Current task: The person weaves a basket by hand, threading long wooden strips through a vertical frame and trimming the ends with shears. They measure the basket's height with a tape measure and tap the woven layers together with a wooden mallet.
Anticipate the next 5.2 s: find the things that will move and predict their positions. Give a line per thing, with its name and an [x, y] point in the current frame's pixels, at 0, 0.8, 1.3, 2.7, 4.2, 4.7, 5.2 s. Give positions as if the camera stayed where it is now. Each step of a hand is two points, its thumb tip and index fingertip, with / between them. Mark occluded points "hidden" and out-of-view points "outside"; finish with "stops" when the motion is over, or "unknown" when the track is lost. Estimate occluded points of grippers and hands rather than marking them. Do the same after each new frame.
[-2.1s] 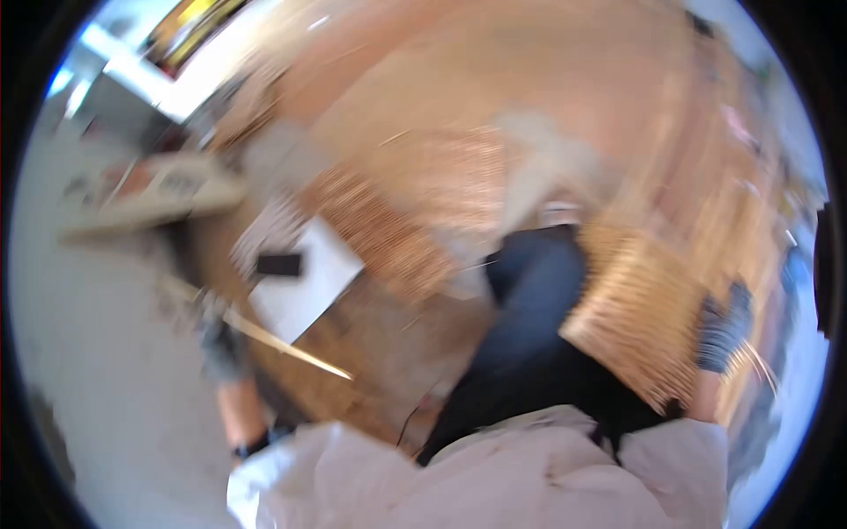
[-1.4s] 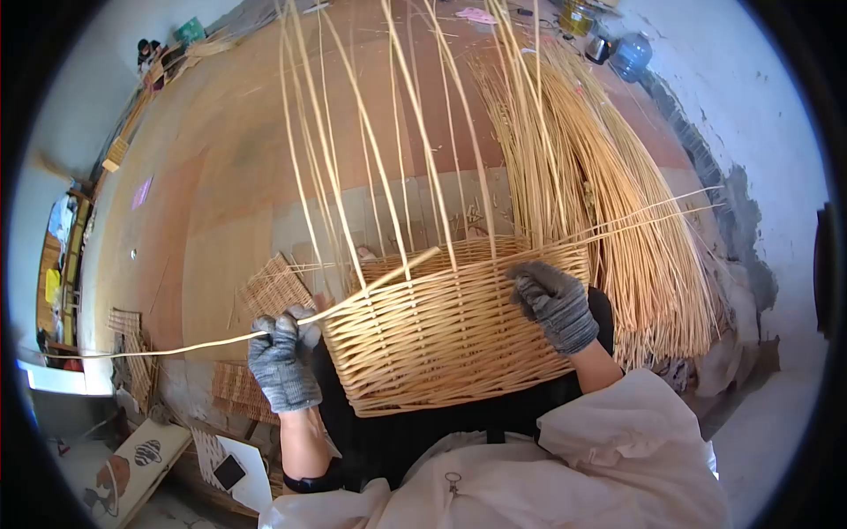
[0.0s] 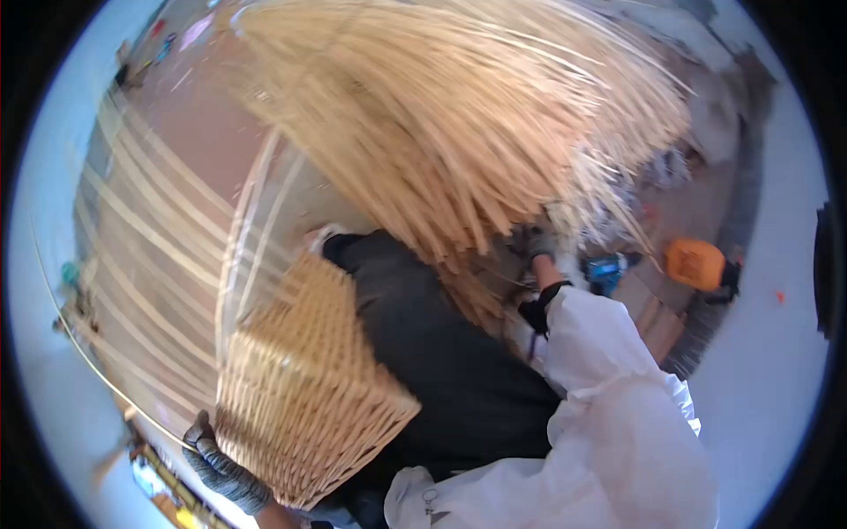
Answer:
woven wicker basket: [304, 390] [247, 474] [260, 447] [259, 484] [245, 472] [253, 456] [248, 464]
blue and white tape measure: hidden [299, 483] [383, 505] [368, 510] hidden hidden hidden
long thin wicker strip: [132, 403] [129, 353] [151, 346] [136, 401] [196, 523] [167, 496] [202, 495]
left hand: [197, 436]/[199, 419] [214, 428]/[195, 413] [214, 407]/[208, 388] [192, 440]/[179, 431] [194, 511]/[194, 512] [176, 477]/[176, 477] [214, 478]/[205, 468]
right hand: [518, 237]/[524, 234] [261, 461]/[270, 468] [348, 488]/[342, 474] [337, 492]/[333, 486] [513, 230]/[518, 208] [219, 478]/[196, 459] [226, 475]/[204, 461]

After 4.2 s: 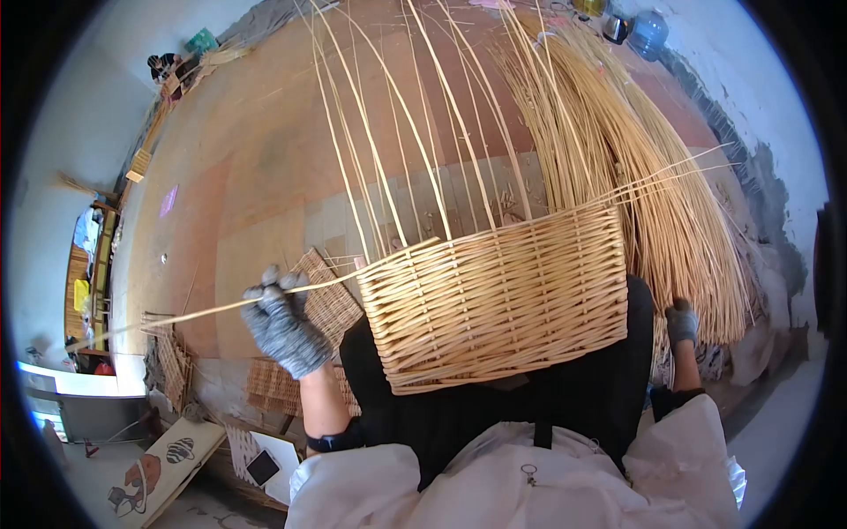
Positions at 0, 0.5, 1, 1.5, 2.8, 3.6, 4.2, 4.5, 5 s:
woven wicker basket: [492, 302] [484, 298] [469, 302] [479, 300] [430, 330] [470, 326] [464, 323] [461, 315] [460, 312]
long thin wicker strip: [245, 303] [232, 238] [265, 286] [470, 221] [528, 133] [346, 275] [449, 112] [445, 154] [528, 91]
left hand: [270, 288]/[265, 290] [285, 235]/[282, 236] [363, 282]/[349, 265] [351, 276]/[339, 253] [548, 258]/[523, 256] [474, 289]/[482, 287] [486, 193]/[481, 206] [497, 205]/[494, 209] [491, 199]/[491, 204]
right hand: [670, 308]/[675, 301] [392, 286]/[387, 245] [392, 293]/[386, 257] [405, 239]/[404, 233] [515, 231]/[512, 228] [549, 292]/[527, 243] [497, 256]/[506, 233] [520, 255]/[548, 211] [489, 126]/[480, 114]

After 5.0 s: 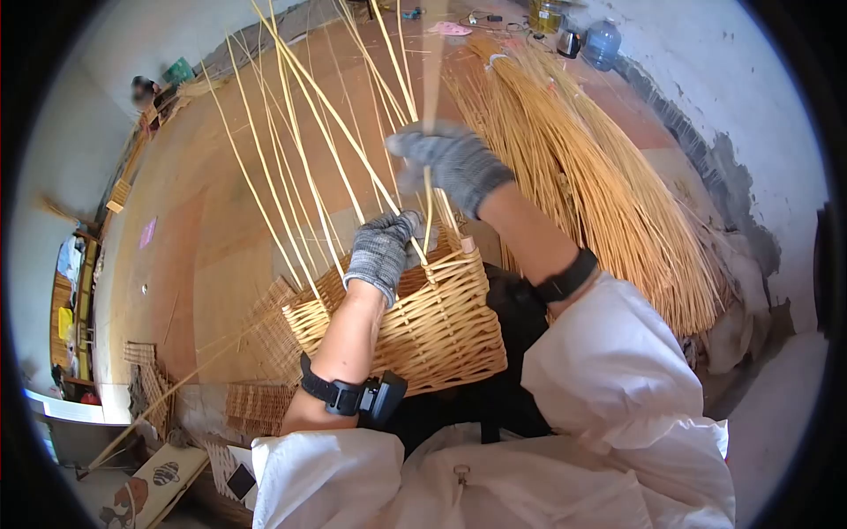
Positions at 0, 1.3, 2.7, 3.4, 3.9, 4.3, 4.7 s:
woven wicker basket: [404, 317] [404, 315] [440, 302] [410, 311] [410, 311] [418, 303] [427, 295]
blue and white tape measure: hidden hidden [590, 378] [628, 366] [520, 415] [507, 418] [488, 412]
long thin wicker strip: [430, 119] [435, 170] hidden hidden hidden hidden hidden
left hand: [413, 213]/[417, 218] [471, 248]/[461, 248] [464, 308]/[433, 274] [530, 370]/[531, 339] [536, 376]/[539, 367] [467, 253]/[459, 227] [470, 238]/[466, 221]
right hand: [396, 153]/[394, 143] [428, 203]/[419, 170] [563, 404]/[567, 403] [616, 361]/[619, 355] [525, 392]/[526, 362] [497, 370]/[492, 377] [485, 371]/[477, 368]

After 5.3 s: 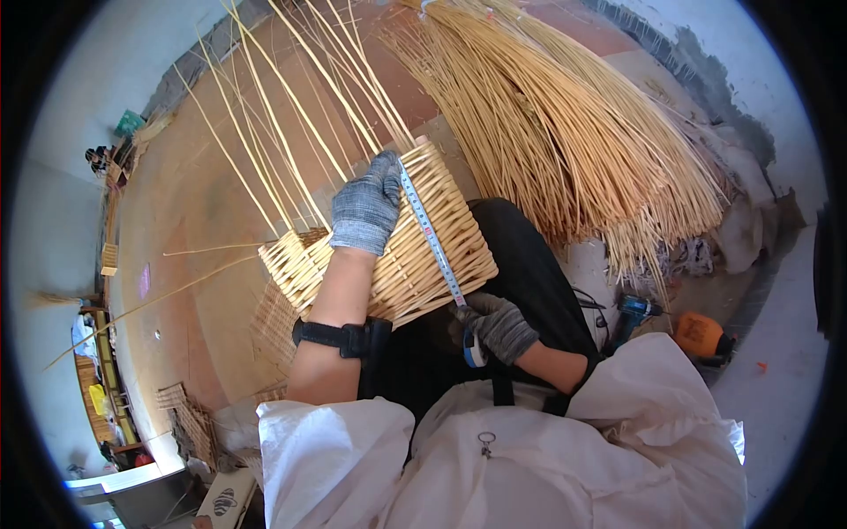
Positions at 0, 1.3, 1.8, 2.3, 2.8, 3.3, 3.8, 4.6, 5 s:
woven wicker basket: [384, 245] [383, 262] [378, 273] [370, 258] [370, 258] [370, 258] [377, 253] [384, 248] [384, 246]
blue and white tape measure: [472, 349] [517, 336] [507, 339] [514, 325] [519, 311] [522, 302] [523, 356] [481, 369] [477, 369]
left hand: [398, 169]/[389, 158] [438, 164]/[435, 143] [424, 175]/[428, 154] [358, 400]/[343, 380] [321, 462]/[336, 450] [326, 460]/[337, 449] [342, 345]/[331, 329] [393, 181]/[390, 154] [394, 179]/[390, 152]
right hand: [456, 311]/[451, 310] [497, 302]/[494, 307] [501, 305]/[495, 304] [498, 300]/[499, 298] [501, 287]/[503, 284] [505, 279]/[507, 276] [510, 306]/[505, 311] [467, 323]/[457, 313] [462, 326]/[456, 311]

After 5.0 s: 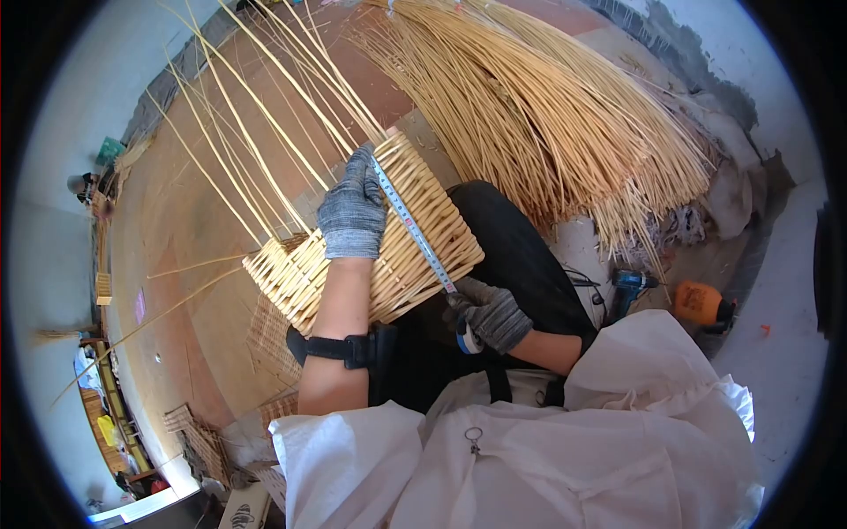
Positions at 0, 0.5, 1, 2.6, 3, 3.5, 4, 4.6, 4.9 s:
woven wicker basket: [371, 238] [366, 240] [364, 247] [358, 251] [372, 264] [364, 289] [379, 289] [371, 291] [371, 291]
blue and white tape measure: [468, 339] [477, 335] [525, 313] hidden hidden hidden hidden hidden hidden
long thin wicker strip: hidden hidden hidden hidden hidden hidden hidden [358, 384] [519, 206]
left hand: [371, 171]/[365, 147] [370, 170]/[359, 145] [402, 152]/[367, 120] [353, 225]/[330, 205] [359, 198]/[362, 205] [390, 293]/[350, 270] [373, 456]/[372, 455] [358, 410]/[350, 386] [390, 286]/[383, 267]
right hand: [450, 300]/[443, 288] [457, 294]/[449, 296] [498, 271]/[493, 281] [585, 287]/[579, 278] [570, 291]/[578, 290] [402, 224]/[394, 177] [409, 199]/[397, 160] [386, 367]/[379, 344] [468, 220]/[464, 230]

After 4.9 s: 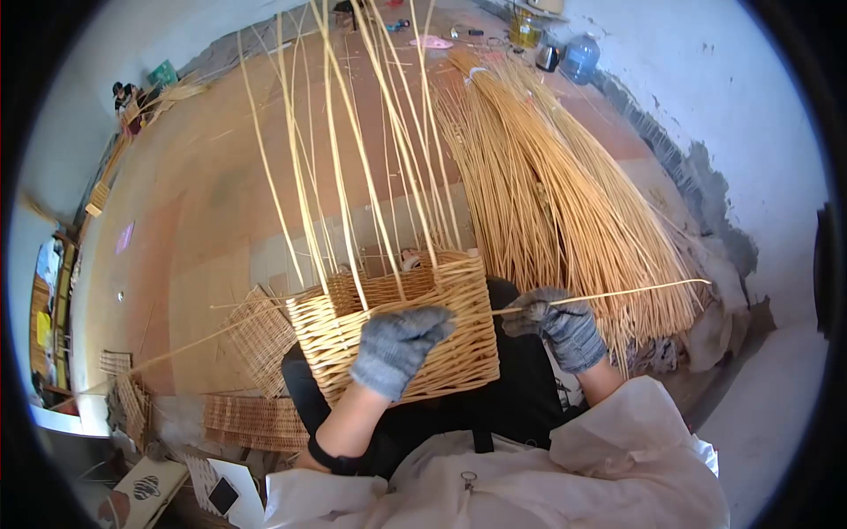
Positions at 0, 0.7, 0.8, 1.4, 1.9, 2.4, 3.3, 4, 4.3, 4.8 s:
woven wicker basket: [397, 331] [397, 331] [397, 331] [397, 330] [395, 331] [393, 337] [401, 333] [401, 331] [394, 340] [425, 324]
long thin wicker strip: [569, 302] [370, 266] [349, 290] [345, 282] [330, 264] [411, 207] [547, 234] [441, 194] hidden hidden
left hand: [448, 333]/[445, 316] [460, 273]/[453, 255] [434, 272]/[433, 266] [382, 283]/[378, 274] [387, 272]/[385, 268] [421, 224]/[409, 232] [436, 242]/[436, 238] [469, 260]/[462, 254] [494, 266]/[475, 249] [358, 306]/[326, 286]
right hand: [532, 302]/[522, 308] [503, 285]/[489, 272] [494, 298]/[480, 284] [480, 263]/[469, 234] [479, 258]/[469, 220] [424, 263]/[431, 254] [512, 242]/[502, 235] [434, 214]/[424, 185] [493, 243]/[494, 242] [367, 306]/[365, 286]

